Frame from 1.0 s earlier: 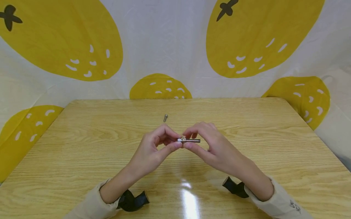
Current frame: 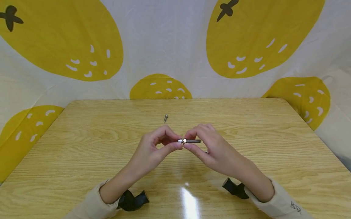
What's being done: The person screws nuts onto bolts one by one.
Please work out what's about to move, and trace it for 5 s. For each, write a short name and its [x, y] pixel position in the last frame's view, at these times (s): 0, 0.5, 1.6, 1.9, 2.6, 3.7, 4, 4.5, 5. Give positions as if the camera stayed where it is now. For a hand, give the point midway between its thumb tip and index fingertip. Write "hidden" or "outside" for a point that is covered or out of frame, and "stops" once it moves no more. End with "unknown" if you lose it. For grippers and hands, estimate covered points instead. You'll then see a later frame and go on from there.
long silver bolt: [189, 141] [189, 142] [189, 141] [189, 141] [189, 142] [182, 143] [181, 141] [174, 143] [172, 145]
silver hex nut: [184, 141] [184, 142] [184, 141] [184, 141] [183, 142] [183, 143] [181, 141] [170, 143] [168, 145]
left hand: [180, 145] [180, 146] [179, 146] [179, 147] [179, 146] [178, 146] [176, 143] [167, 143] [163, 143]
right hand: [184, 146] [184, 146] [183, 145] [184, 146] [183, 146] [181, 147] [181, 143] [197, 134] [201, 151]

